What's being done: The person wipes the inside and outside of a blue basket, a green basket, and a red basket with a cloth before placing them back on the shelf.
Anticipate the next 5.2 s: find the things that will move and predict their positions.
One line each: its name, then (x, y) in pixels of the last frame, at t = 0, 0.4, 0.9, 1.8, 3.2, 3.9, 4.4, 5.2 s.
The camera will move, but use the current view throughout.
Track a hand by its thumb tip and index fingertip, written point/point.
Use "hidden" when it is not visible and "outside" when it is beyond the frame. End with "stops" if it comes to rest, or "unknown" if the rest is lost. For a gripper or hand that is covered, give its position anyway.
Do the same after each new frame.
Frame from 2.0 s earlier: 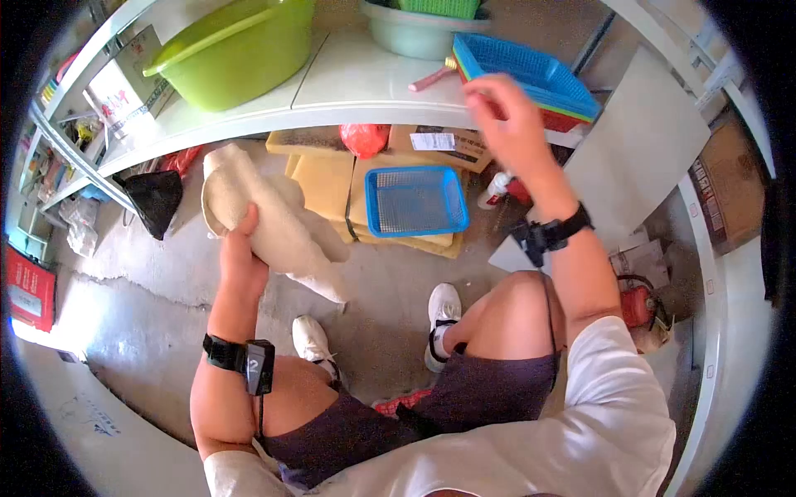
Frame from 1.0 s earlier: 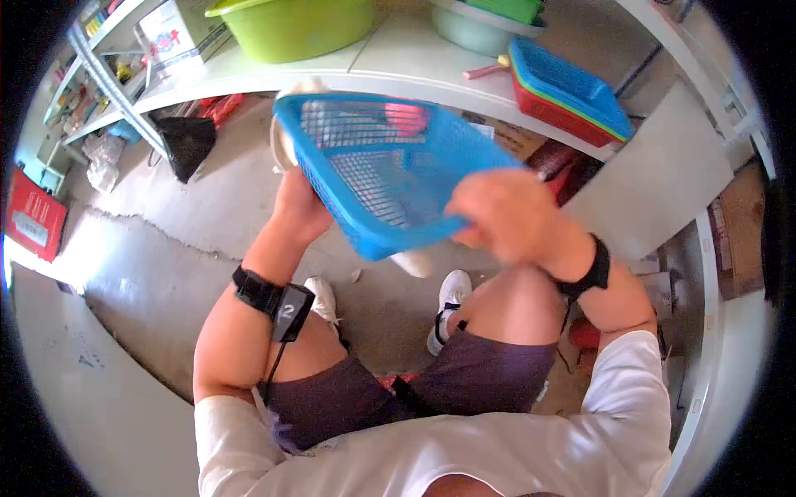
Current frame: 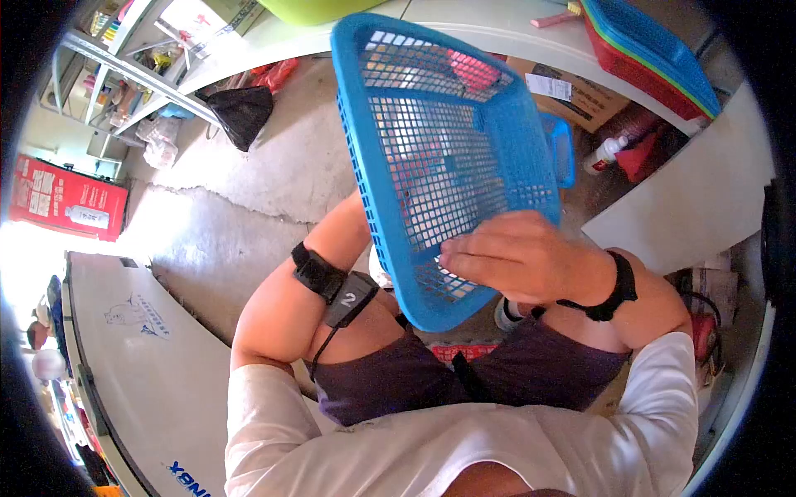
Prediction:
cream cloth: (417, 149) (372, 79) (355, 125) hidden (385, 141) (356, 113) (387, 135) (391, 139)
blue plastic mesh basket: (445, 168) (407, 232) (463, 137) (445, 154) (494, 122) (483, 159) (502, 154) (501, 154)
left hand: (438, 138)/(467, 145) (362, 119)/(395, 114) (376, 124)/(406, 121) unknown
right hand: (478, 277)/(454, 263) (476, 338)/(448, 328) (494, 227)/(469, 214) (478, 250)/(453, 236) (478, 189)/(475, 164) (472, 231)/(450, 211) (482, 212)/(477, 195) (488, 199)/(481, 181)

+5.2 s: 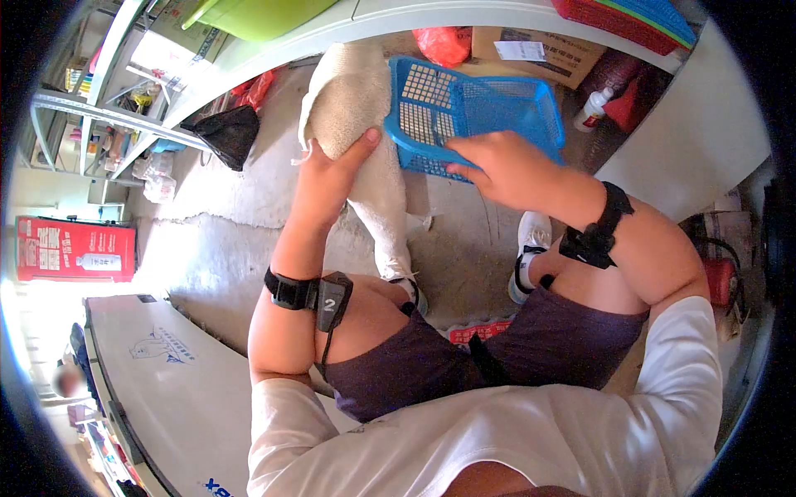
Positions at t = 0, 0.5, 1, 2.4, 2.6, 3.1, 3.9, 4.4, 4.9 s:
cream cloth: (353, 130) (359, 117) (290, 110) (287, 123) (269, 116) (356, 149) (408, 167) (334, 130) (429, 170)
blue plastic mesh basket: (463, 122) (477, 115) (427, 134) (415, 122) (414, 126) (455, 85) (436, 59) (434, 68) (453, 60)
left hand: (372, 134)/(353, 125) (389, 136)/(367, 119) (325, 119)/(292, 103) (303, 115)/(311, 113) (286, 118)/(295, 109) (371, 130)/(373, 129) (393, 110)/(393, 104) (347, 106)/(364, 89) (446, 133)/(443, 129)
right hand: (461, 171)/(451, 154) (440, 189)/(431, 164) (477, 96)/(483, 44) (489, 104)/(479, 68) (479, 108)/(472, 74) (516, 68)/(512, 54) (484, 76)/(488, 48) (486, 81)/(487, 58) (500, 70)/(495, 59)

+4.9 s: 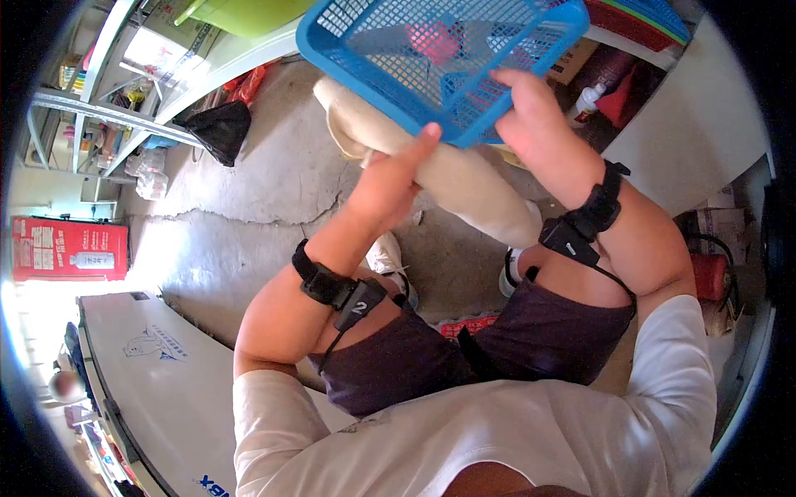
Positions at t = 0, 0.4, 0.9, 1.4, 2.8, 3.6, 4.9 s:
cream cloth: (417, 162) (267, 127) (301, 144) (274, 127) (380, 162) (339, 144) (342, 140)
blue plastic mesh basket: (442, 52) (372, 56) (394, 73) (378, 77) (396, 73) (470, 117) (476, 101)
left hand: (433, 124)/(431, 121) (309, 124)/(292, 112) (293, 111)/(276, 99) (314, 95)/(295, 80) (396, 133)/(392, 120) (346, 125)/(335, 117) (355, 122)/(340, 111)
right hand: (488, 63)/(483, 51) (512, 50)/(517, 37) (496, 66)/(498, 46) (474, 91)/(477, 72) (492, 73)/(495, 56) (518, 113)/(514, 101) (544, 23)/(538, 3)

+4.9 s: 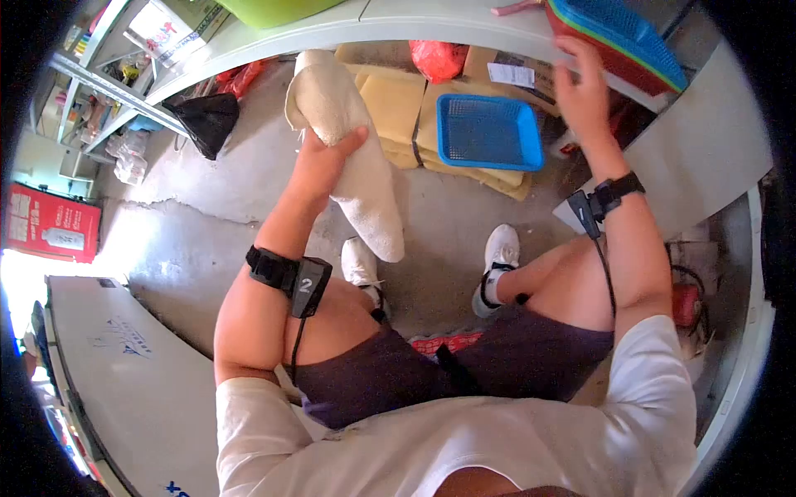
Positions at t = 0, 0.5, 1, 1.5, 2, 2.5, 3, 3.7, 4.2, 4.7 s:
cream cloth: (346, 147) (348, 146) (353, 147) (353, 146) (363, 143) (320, 130) (251, 104) (235, 99) (239, 95) (276, 93)
blue plastic mesh basket: (622, 35) (622, 35) (620, 22) (622, 3) (573, 13) (502, 91) (424, 97) (431, 106) (435, 96) (440, 82)
left hand: (364, 130)/(347, 117) (367, 129)/(346, 118) (371, 130)/(354, 119) (372, 127)/(354, 117) (358, 108)/(363, 105) (355, 122)/(365, 124) (311, 109)/(285, 102) (301, 106)/(267, 99) (301, 103)/(278, 101) (331, 102)/(323, 90)
right hand: (558, 61)/(557, 43) (607, 45)/(616, 29) (601, 34)/(607, 30) (622, 16)/(632, 13) (565, 108)/(578, 77) (463, 228)/(462, 199) (471, 203)/(464, 169) (548, 79)/(547, 58) (547, 87)/(519, 67) (533, 86)/(525, 76)

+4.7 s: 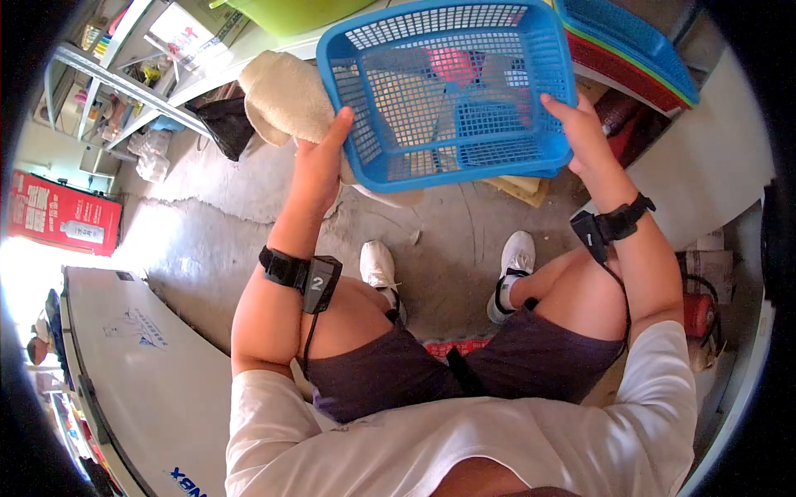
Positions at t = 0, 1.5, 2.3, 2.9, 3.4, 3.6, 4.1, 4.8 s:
cream cloth: (296, 102) (355, 138) (344, 134) (412, 163) (302, 143) (315, 139) (346, 140) (305, 93)
blue plastic mesh basket: (448, 93) (465, 70) (438, 72) (419, 67) (410, 67) (410, 67) (407, 65) (464, 90)
left hand: (347, 111)/(340, 98) (323, 104)/(359, 102) (286, 106)/(323, 86) (438, 145)/(453, 142) (247, 117)/(286, 89) (301, 113)/(340, 94) (388, 127)/(379, 104) (341, 110)/(342, 97)
right hand: (542, 94)/(535, 83) (548, 101)/(544, 83) (518, 103)/(521, 78) (492, 108)/(504, 74) (492, 118)/(506, 78) (484, 124)/(497, 84) (469, 122)/(483, 98) (518, 101)/(508, 87)

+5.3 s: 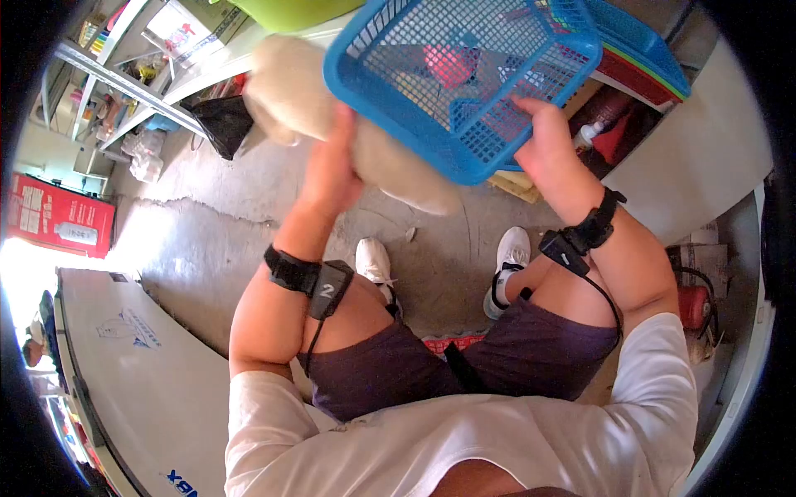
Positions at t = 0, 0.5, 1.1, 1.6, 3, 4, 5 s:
cream cloth: (330, 114) (363, 131) (423, 168) (325, 121) (338, 139) (323, 137) (361, 159)
blue plastic mesh basket: (460, 75) (468, 70) (473, 70) (468, 78) (438, 70) (411, 83) (488, 128)
left hand: (343, 102)/(366, 94) (333, 103)/(380, 95) (445, 156)/(446, 149) (301, 95)/(331, 78) (337, 96)/(324, 85) (306, 92)/(323, 81) (359, 130)/(357, 126)
right hand: (514, 94)/(504, 80) (520, 91)/(514, 73) (525, 91)/(518, 75) (514, 94)/(511, 78) (520, 91)/(510, 81) (471, 134)/(463, 115) (532, 145)/(534, 132)

